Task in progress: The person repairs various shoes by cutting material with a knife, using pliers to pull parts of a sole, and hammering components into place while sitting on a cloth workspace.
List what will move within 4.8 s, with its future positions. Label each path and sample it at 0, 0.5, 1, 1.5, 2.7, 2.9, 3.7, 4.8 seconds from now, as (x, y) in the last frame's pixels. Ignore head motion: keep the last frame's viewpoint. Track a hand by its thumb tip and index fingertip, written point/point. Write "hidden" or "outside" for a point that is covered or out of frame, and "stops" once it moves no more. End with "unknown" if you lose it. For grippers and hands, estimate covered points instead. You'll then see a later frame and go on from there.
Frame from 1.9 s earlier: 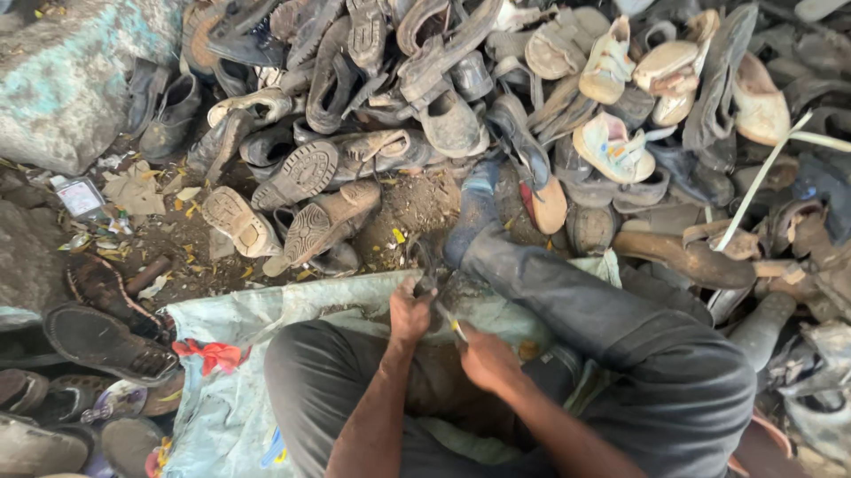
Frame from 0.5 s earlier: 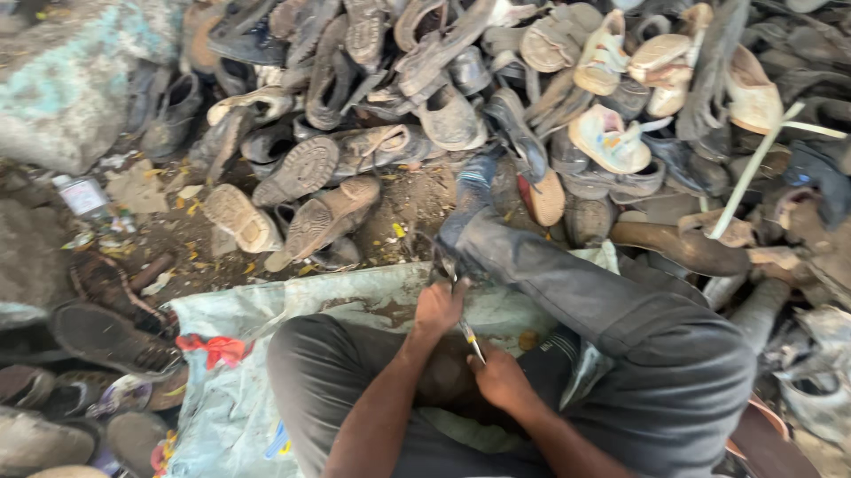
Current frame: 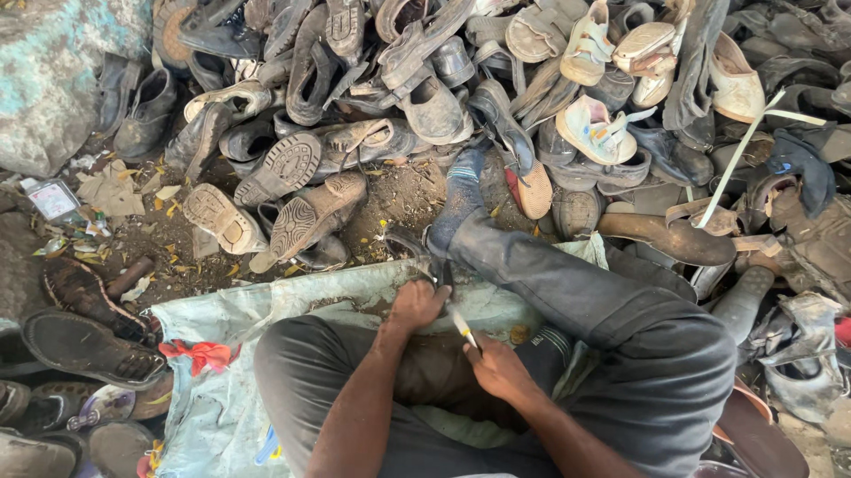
knife with yellow-banded handle: (464, 329) (474, 343) (470, 340) (465, 323) (452, 289) (458, 294) (449, 291) hidden
black shoe upper: (423, 259) (433, 262) (436, 264) (405, 268) (392, 264) (392, 266) (390, 275) (383, 305)
left hand: (451, 290)/(449, 285) (464, 287)/(457, 295) (464, 284)/(458, 302) (425, 294)/(394, 283) (430, 284)/(422, 282) (428, 284)/(420, 282) (419, 292)/(409, 290) (421, 307)/(414, 303)
right hand: (467, 347)/(471, 340) (475, 361)/(477, 346) (466, 360)/(472, 343) (465, 352)/(467, 329) (466, 309)/(461, 287) (466, 307)/(461, 288) (460, 301)/(459, 293) (461, 342)/(468, 342)

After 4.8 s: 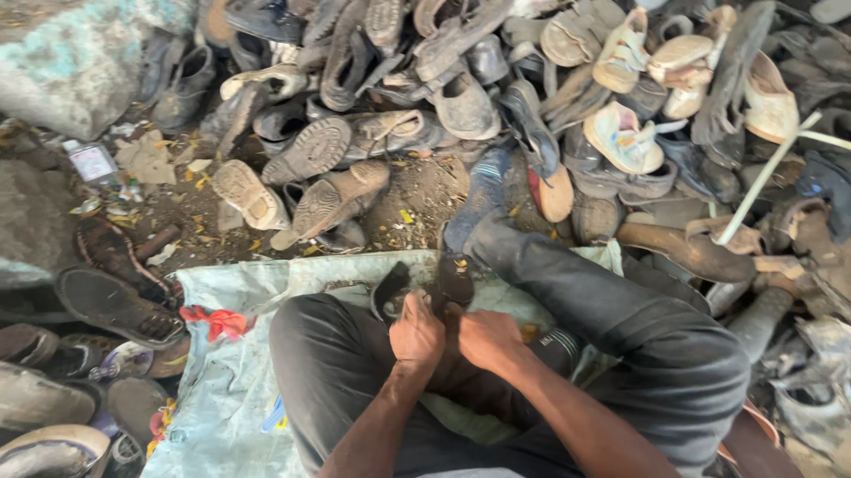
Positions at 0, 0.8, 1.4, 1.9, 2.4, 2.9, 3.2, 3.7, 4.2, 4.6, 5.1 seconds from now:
knife with yellow-banded handle: hidden (484, 315) (496, 297) (475, 302) (481, 296) (493, 303) (473, 308) (472, 310) (482, 298) (483, 294) (487, 301)
black shoe upper: (395, 292) (406, 295) (395, 284) (526, 297) (787, 323) stops
dark stitched shoe sole: (455, 280) (455, 280) (455, 280) (455, 280) (450, 272) (412, 276) outside hidden hidden hidden hidden
dark leather shoe with brown patterned sole: (338, 199) (338, 199) (338, 199) (338, 199) (338, 199) (338, 199) (338, 199) (345, 191) (415, 263) stops
left hand: (431, 298)/(424, 294) (463, 304)/(447, 269) (428, 275)/(420, 271) (646, 282)/(660, 258) (442, 269)/(419, 262) (379, 303)/(391, 295) (123, 326)/(58, 330) (337, 216)/(315, 198) (454, 296)/(451, 316) (401, 279)/(398, 267) (448, 276)/(430, 263)
right hand: (468, 337)/(474, 338) (489, 326)/(483, 324) (504, 316)/(499, 303) (478, 317)/(474, 305) (482, 314)/(481, 303) (498, 329)/(496, 311) (479, 334)/(477, 315) (478, 337)/(477, 317) (486, 323)/(486, 302) (484, 318)/(486, 295) (493, 326)/(497, 301)

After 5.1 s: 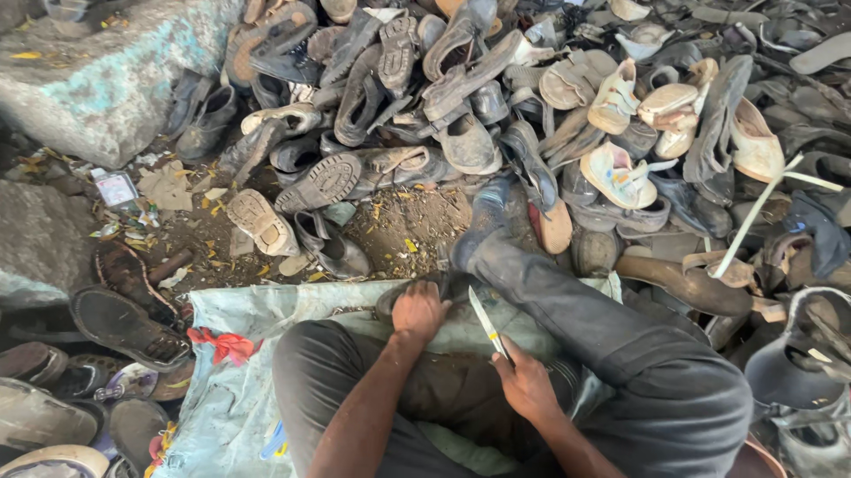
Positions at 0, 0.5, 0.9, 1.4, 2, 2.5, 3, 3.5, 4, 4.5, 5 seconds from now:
knife with yellow-banded handle: (489, 331) (468, 316) (465, 315) (465, 323) (461, 332) (443, 329) (437, 337) (427, 338) (426, 344) (466, 346) (454, 345)
dark leather shoe with brown patterned sole: (423, 293) (424, 292) (423, 296) (423, 295) (426, 294) (425, 292) (424, 287) (419, 288) (429, 287) (452, 282) (453, 288)
left hand: (450, 305)/(433, 292) (441, 299)/(425, 290) (443, 300)/(429, 290) (441, 298)/(423, 288) (441, 298)/(423, 292) (437, 296)/(421, 292) (432, 291)/(418, 290) (429, 290)/(414, 288) (431, 305)/(419, 298) (466, 289)/(459, 307) (456, 295)/(440, 302)
right hand: (494, 356)/(499, 331) (476, 342)/(478, 316) (478, 351)/(477, 313) (474, 351)/(476, 320) (466, 350)/(460, 342) (445, 345)/(440, 348) (439, 348)/(433, 345) (424, 350)/(423, 348) (428, 359)/(423, 364) (459, 345)/(453, 340) (453, 354)/(452, 350)

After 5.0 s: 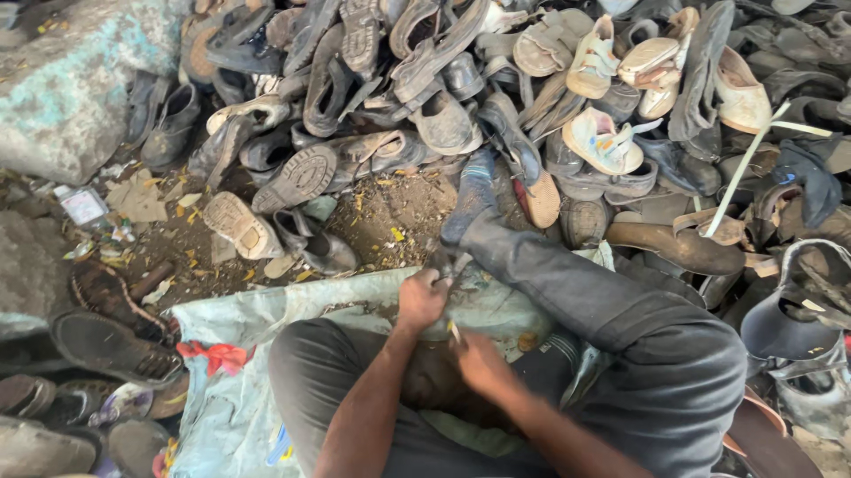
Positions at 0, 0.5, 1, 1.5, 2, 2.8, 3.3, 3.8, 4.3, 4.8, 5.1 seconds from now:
knife with yellow-banded handle: (452, 329) (450, 352) (460, 350) (460, 355) (443, 355) (472, 344) (498, 341) (494, 342) (482, 292) (474, 307) (466, 324)
dark leather shoe with brown patterned sole: (445, 272) (448, 281) (456, 286) (460, 289) (449, 286) (457, 286) (461, 281) (446, 291) (420, 256) stops
left hand: (450, 279)/(435, 288) (449, 277)/(448, 282) (452, 272)/(450, 284) (450, 271)/(453, 275) (427, 272)/(431, 269) (434, 320)/(442, 315) (471, 333)/(471, 325) (485, 353)/(481, 334) (473, 282)/(477, 275) (470, 279)/(469, 271) (461, 269)/(460, 260)
right hand: (452, 338)/(451, 334) (449, 372)/(450, 362) (453, 371)/(459, 360) (451, 371)/(458, 357) (426, 372)/(428, 366) (474, 361)/(472, 366) (498, 354)/(500, 344) (496, 356)/(501, 353) (483, 303)/(484, 297) (472, 320)/(476, 319) (464, 339)/(469, 338)

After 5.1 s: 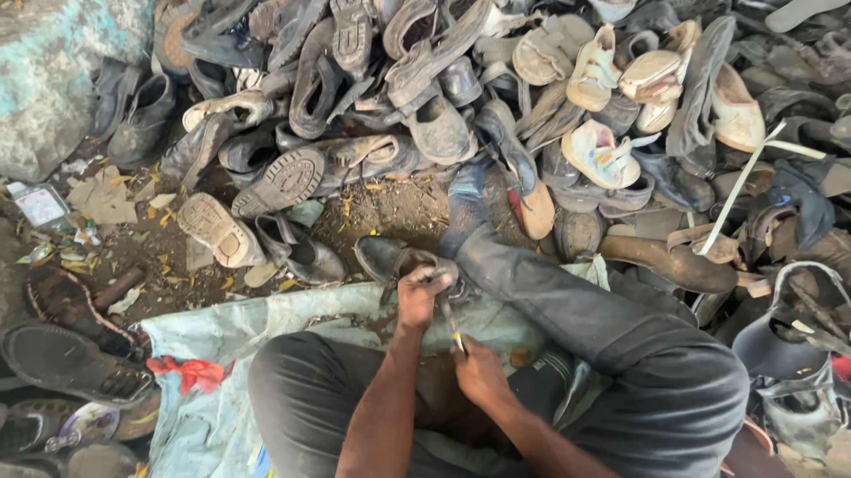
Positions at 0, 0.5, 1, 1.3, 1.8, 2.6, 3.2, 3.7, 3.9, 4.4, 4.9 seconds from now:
knife with yellow-banded handle: (455, 333) (454, 330) (454, 303) (453, 318) (449, 323) (437, 340) (431, 354) (454, 322) (454, 314) (453, 298) (452, 333)
dark leather shoe with brown patterned sole: (407, 266) (401, 269) (397, 290) (397, 288) (399, 290) (396, 288) (406, 281) (412, 279) (422, 270) (431, 268) (429, 266)
left hand: (451, 278)/(450, 269) (436, 292)/(438, 282) (443, 280)/(436, 273) (443, 283)/(429, 284) (441, 281)/(431, 282) (430, 275)/(429, 277) (409, 292)/(400, 287) (410, 304)/(404, 293) (425, 292)/(418, 284) (433, 296)/(422, 301) (430, 295)/(420, 301)
right hand: (453, 349)/(458, 347) (460, 348)/(460, 342) (456, 314)/(456, 313) (455, 331)/(456, 335) (449, 333)/(450, 333) (440, 356)/(442, 347) (435, 369)/(434, 356) (452, 332)/(454, 321) (456, 327)/(458, 313) (457, 309)/(456, 298) (457, 345)/(456, 342)

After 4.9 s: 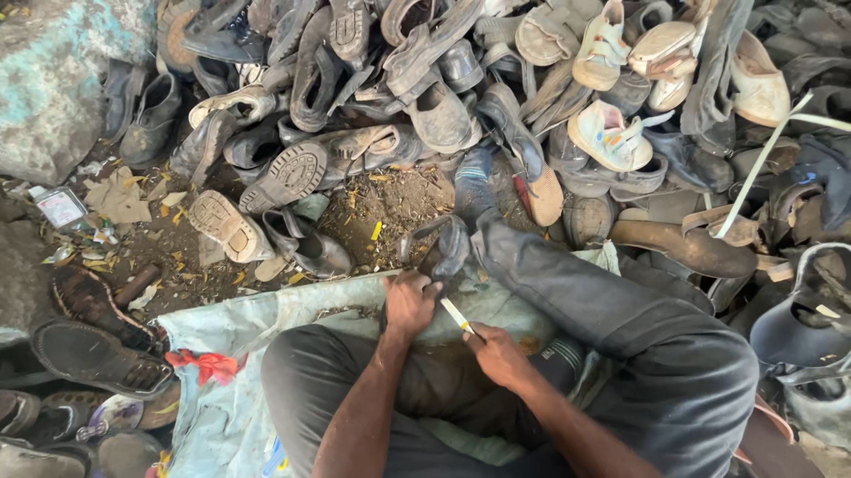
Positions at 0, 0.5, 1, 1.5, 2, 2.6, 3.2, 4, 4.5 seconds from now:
knife with yellow-banded handle: (461, 321) (456, 336) (456, 361) (444, 382) (438, 375) (425, 297) (422, 312) (450, 352) (445, 350)
dark leather shoe with brown patterned sole: (437, 255) (437, 253) (435, 256) (432, 266) (420, 279) (401, 290) (387, 301) (359, 358) (365, 371)
left hand: (439, 284)/(429, 290) (445, 282)/(432, 289) (444, 277)/(437, 285) (434, 270)/(433, 274) (400, 257)/(408, 261) (398, 306)/(393, 297) (395, 328)/(386, 315) (403, 376)/(388, 371) (413, 391)/(402, 394)
right hand: (467, 334)/(466, 330) (457, 348)/(458, 346) (451, 380)/(453, 390) (442, 401)/(442, 401) (431, 404)/(433, 397) (436, 313)/(431, 293) (436, 330)/(433, 320) (470, 370)/(456, 349) (481, 370)/(471, 362)

